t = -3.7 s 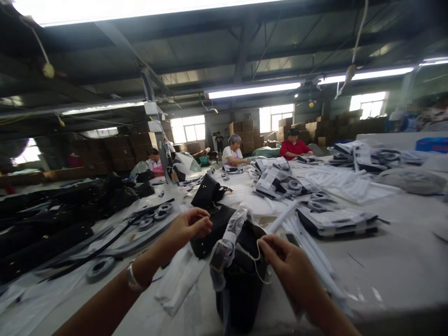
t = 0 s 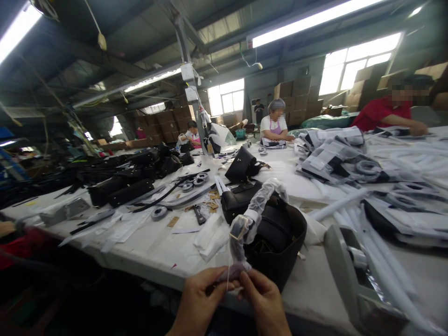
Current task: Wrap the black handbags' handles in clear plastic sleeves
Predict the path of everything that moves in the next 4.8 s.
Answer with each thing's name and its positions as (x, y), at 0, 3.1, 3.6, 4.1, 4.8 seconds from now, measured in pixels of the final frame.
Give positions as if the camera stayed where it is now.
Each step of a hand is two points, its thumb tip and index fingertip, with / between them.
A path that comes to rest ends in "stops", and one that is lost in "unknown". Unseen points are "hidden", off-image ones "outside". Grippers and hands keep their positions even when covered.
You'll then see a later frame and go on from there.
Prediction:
black handbag with gold clasp: (239, 201) (252, 197) (250, 191) (256, 243) (264, 278)
left hand: (233, 284)/(234, 276) (245, 184)/(239, 186) (247, 184)/(248, 179) (311, 271)/(318, 256) (242, 230)/(261, 217)

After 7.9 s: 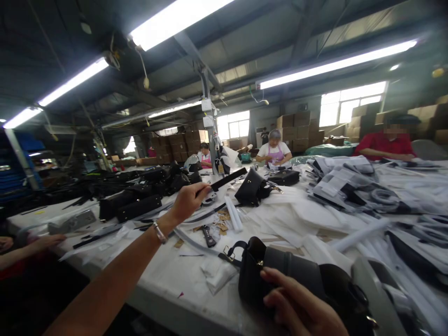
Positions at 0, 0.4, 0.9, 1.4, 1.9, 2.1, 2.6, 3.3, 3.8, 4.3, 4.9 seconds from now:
black handbag with gold clasp: (290, 282) (290, 282) (290, 282) (290, 282) (297, 304) (296, 305) (287, 300) (289, 303) (287, 306) (285, 303) (289, 305)
left hand: (209, 190)/(210, 189) (248, 281)/(246, 285) outside outside (353, 294)/(349, 290) (363, 296)/(357, 278) (353, 289)/(347, 274) (342, 298)/(333, 282) (338, 305)/(329, 287) (346, 309)/(332, 290) (332, 303)/(326, 293)

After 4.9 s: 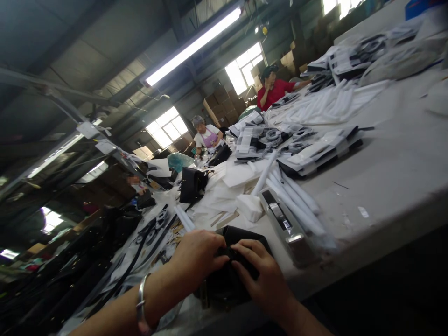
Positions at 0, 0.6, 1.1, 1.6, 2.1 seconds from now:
black handbag with gold clasp: (231, 269) (226, 261) (223, 261) (224, 264) (219, 266)
left hand: (226, 258)/(226, 251) (229, 255)/(231, 250) (227, 248)/(228, 247) (224, 249)/(222, 246) (220, 255)/(221, 249)
right hand: (239, 262)/(232, 247) (237, 255)/(229, 249) (236, 254)/(229, 240) (236, 251)/(229, 239) (234, 257)/(228, 243)

